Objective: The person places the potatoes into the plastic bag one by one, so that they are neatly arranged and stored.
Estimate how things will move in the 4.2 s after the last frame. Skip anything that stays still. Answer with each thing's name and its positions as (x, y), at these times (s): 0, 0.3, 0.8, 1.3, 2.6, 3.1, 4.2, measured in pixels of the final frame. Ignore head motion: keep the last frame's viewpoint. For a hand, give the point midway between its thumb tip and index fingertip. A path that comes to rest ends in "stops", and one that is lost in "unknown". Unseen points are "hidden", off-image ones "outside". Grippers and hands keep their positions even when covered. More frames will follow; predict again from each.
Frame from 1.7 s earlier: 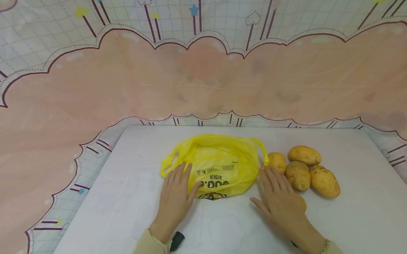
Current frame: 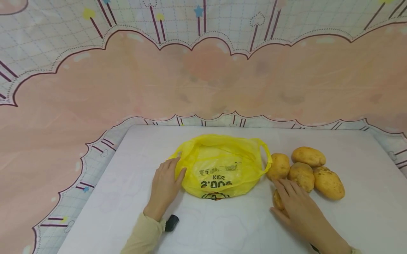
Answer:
yellow-brown potato: (291, 202) (291, 202) (290, 201) (290, 200) (288, 197) (284, 193) (274, 184)
right hand: (267, 194) (269, 196) (269, 197) (270, 197) (269, 194) (265, 188) (255, 183)

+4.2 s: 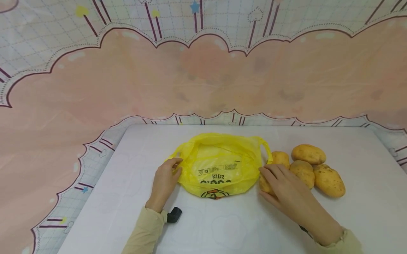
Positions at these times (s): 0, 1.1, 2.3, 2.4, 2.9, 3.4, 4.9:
yellow-brown potato: (274, 183) (257, 173) (242, 165) (241, 164) (233, 161) (227, 158) (216, 152)
right hand: (255, 182) (238, 172) (224, 167) (223, 166) (216, 162) (211, 160) (200, 155)

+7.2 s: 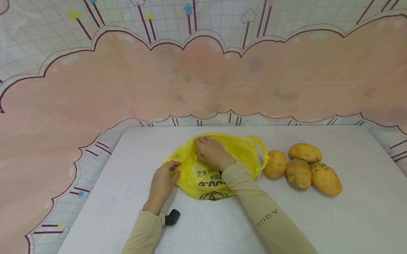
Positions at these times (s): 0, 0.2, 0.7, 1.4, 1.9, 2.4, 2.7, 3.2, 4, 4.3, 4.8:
right hand: (191, 152) (191, 152) (191, 152) (192, 151) (194, 149) (197, 147) (199, 148) (205, 152) (221, 156) (225, 155) (232, 154)

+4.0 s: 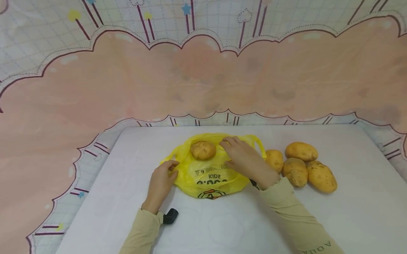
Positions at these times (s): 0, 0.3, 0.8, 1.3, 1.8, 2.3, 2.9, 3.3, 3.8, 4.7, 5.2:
right hand: (218, 154) (223, 153) (230, 152) (237, 156) (246, 159) (254, 158) (260, 159) (262, 162) (262, 165) (264, 161) (266, 159)

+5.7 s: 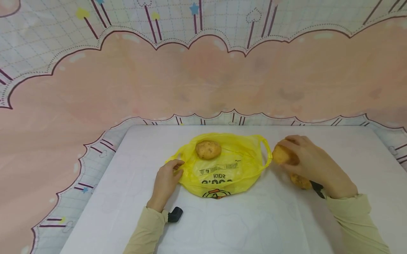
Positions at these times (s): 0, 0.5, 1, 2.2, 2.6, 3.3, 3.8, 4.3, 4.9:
yellow-brown potato: (285, 154) (287, 148) (284, 145) (266, 145) (261, 145) (248, 148) (241, 151) (237, 151) (233, 152)
right hand: (275, 157) (277, 151) (274, 147) (257, 146) (251, 146) (239, 148) (232, 151) (228, 151) (224, 151)

